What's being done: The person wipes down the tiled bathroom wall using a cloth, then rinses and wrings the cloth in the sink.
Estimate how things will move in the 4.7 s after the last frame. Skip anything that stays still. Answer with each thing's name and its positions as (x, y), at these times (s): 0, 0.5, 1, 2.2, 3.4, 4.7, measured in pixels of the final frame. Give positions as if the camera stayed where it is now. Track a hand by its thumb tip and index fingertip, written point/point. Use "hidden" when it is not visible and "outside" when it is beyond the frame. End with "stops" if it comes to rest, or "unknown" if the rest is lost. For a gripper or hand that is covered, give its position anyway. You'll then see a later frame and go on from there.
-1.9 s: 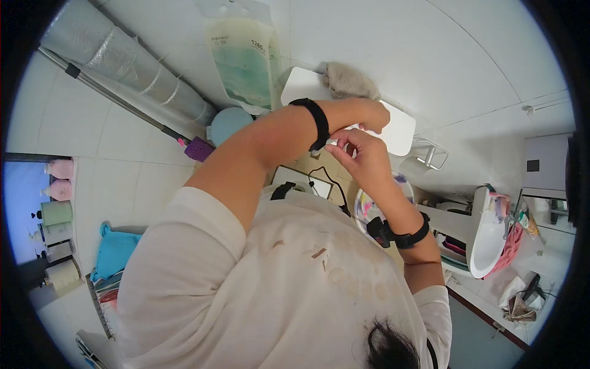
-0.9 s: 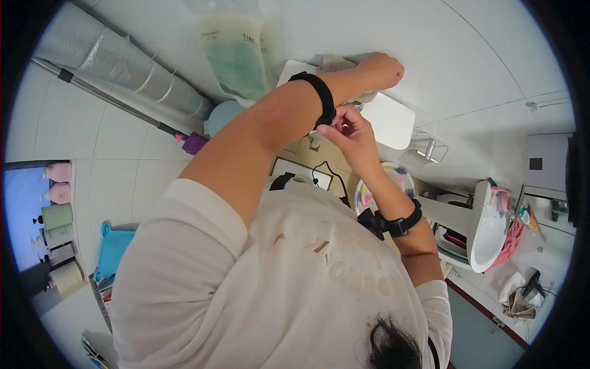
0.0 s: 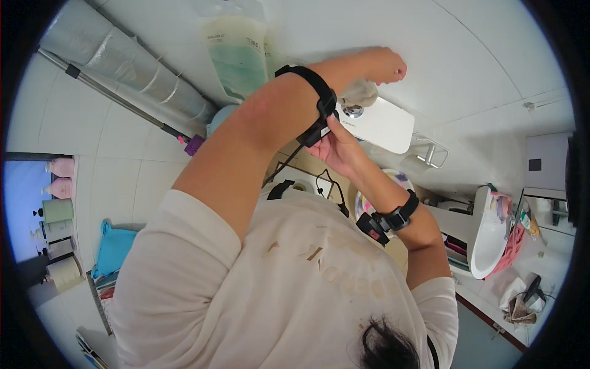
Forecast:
beige cleaning cloth: (360, 94) (360, 94) (360, 94) (360, 94) (393, 11) (262, 9)
left hand: (398, 78)/(398, 80) (372, 92)/(369, 88) (351, 109)/(348, 108) (376, 136)/(378, 134) (363, 22)/(387, 17) (270, 23)/(272, 20)
right hand: (330, 111)/(307, 113) (316, 117)/(293, 120) (349, 97)/(350, 98) (375, 84)/(378, 85) (379, 63)/(398, 37) (332, 49)/(332, 44)

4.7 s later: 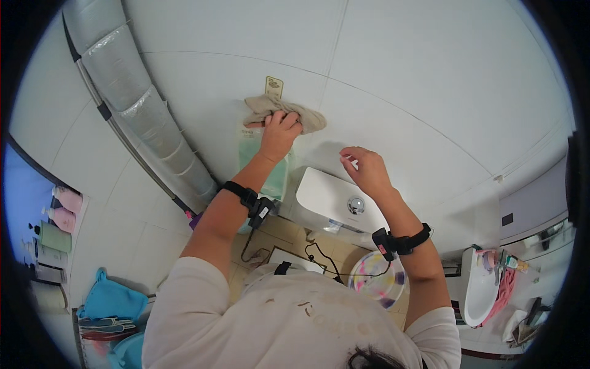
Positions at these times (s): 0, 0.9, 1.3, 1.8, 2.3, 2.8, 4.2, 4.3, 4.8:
beige cleaning cloth: (288, 113) (311, 28) (313, 41) (340, 41) (311, 24) outside (253, 9) (271, 11) (276, 13)
left hand: (294, 128)/(296, 125) (327, 44)/(317, 20) (303, 65)/(312, 48) (356, 79)/(371, 51) (335, 62)/(347, 42) (297, 29)/(305, 3) (278, 44)/(287, 27) (281, 40)/(294, 27) (288, 37)/(305, 26)
right hand: (345, 159)/(344, 154) (348, 150)/(347, 145) (371, 133)/(371, 123) (306, 86)/(332, 40) (287, 72)/(301, 27) (252, 41)/outside (236, 42)/(240, 7) (229, 63)/(238, 39) (199, 107)/(218, 103)

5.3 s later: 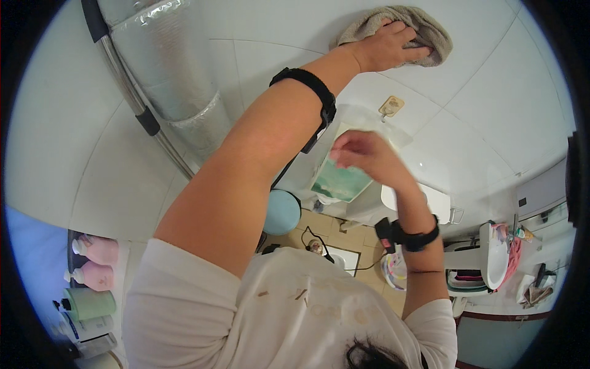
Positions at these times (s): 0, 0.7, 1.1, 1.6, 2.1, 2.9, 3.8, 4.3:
beige cleaning cloth: (400, 31) (405, 31) (403, 33) (402, 37) (397, 35) (387, 29) outside (331, 39)
left hand: (400, 56)/(428, 56) (405, 56)/(431, 58) (405, 54)/(429, 59) (401, 53)/(427, 57) (396, 59)/(425, 62) (394, 58)/(408, 46) (414, 46)/(426, 30) (339, 71)/(339, 40)
right hand: (337, 148)/(337, 145) (313, 76)/(313, 70) (315, 81)/(313, 74) (321, 100)/(330, 86) (303, 129)/(290, 130) (379, 52)/(392, 20) (400, 35)/outside (330, 74)/(315, 41)

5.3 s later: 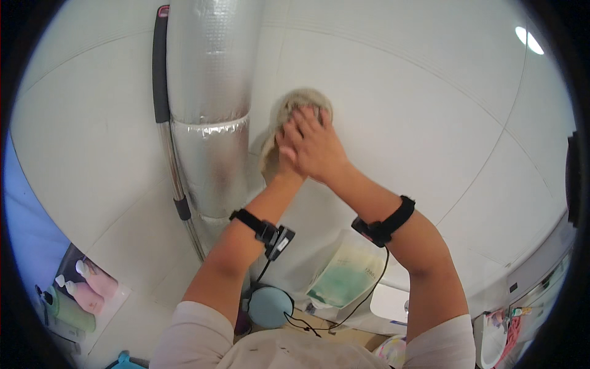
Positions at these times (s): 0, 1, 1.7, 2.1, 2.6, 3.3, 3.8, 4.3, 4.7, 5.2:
beige cleaning cloth: (297, 116) (357, 44) (430, 64) (320, 41) (295, 16) outside (455, 48) (402, 83) (407, 14) (494, 69)
left hand: (320, 142)/(311, 116) (392, 78)/(390, 48) (430, 100)/(435, 69) (326, 71)/(308, 49) (303, 36)/(280, 21) outside (464, 75)/(472, 48) (411, 99)/(413, 67) (419, 36)/(419, 3) unknown
right hand: (282, 150)/(288, 123) (356, 69)/(363, 45) (401, 86)/(415, 62) (297, 69)/(292, 47) (278, 37)/(274, 23) (298, 12)/outside (440, 77)/(468, 62) (370, 123)/(401, 94) (386, 45)/(410, 11) (478, 102)/(514, 84)

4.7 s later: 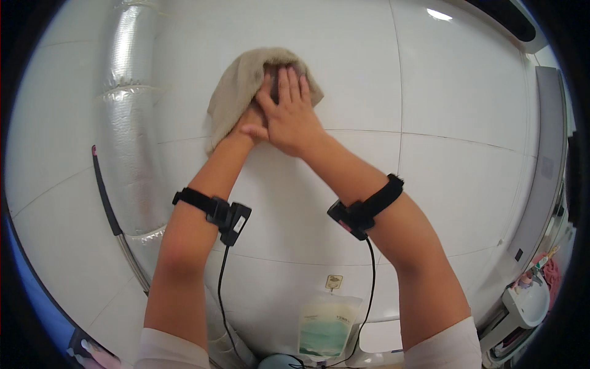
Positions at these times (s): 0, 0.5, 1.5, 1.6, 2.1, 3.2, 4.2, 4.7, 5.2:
beige cleaning cloth: (258, 85) (359, 82) (424, 121) (426, 161) (356, 264) (337, 220) (339, 175) (241, 180) (290, 245)
right hand: (243, 128)/(258, 82) (353, 127)/(394, 79) (418, 163)/(446, 135) (416, 201)/(442, 180) (364, 275)/(376, 275) (359, 236)/(364, 223) (369, 234)/(376, 208) (364, 254)/(363, 248) (369, 245)/(368, 241)

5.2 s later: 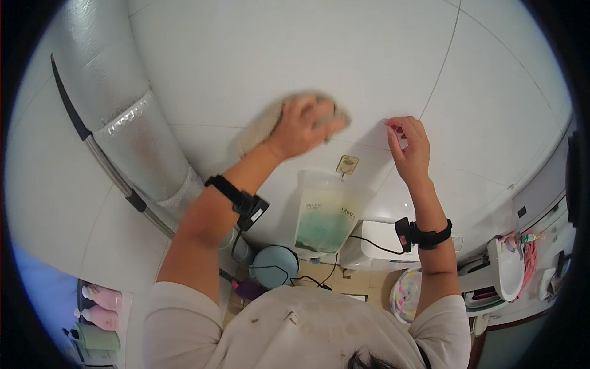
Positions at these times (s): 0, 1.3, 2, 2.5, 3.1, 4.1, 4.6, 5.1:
beige cleaning cloth: (295, 116) (212, 78) (220, 70) (260, 107) (225, 156) (265, 137) (242, 58) (366, 82)
left hand: (323, 130)/(342, 124) (205, 72)/(206, 48) (225, 63)/(214, 42) (259, 93)/(270, 74) (217, 147)/(203, 129) (284, 138)/(282, 119) (279, 31)/(275, 2) (362, 83)/(392, 74)
right hand: (392, 130)/(391, 124) (390, 147)/(392, 162) (389, 149)/(390, 164) (389, 146)/(390, 161) (391, 146)/(391, 161) (391, 149)/(390, 162) (387, 150)/(386, 157) (409, 189)/(411, 186)

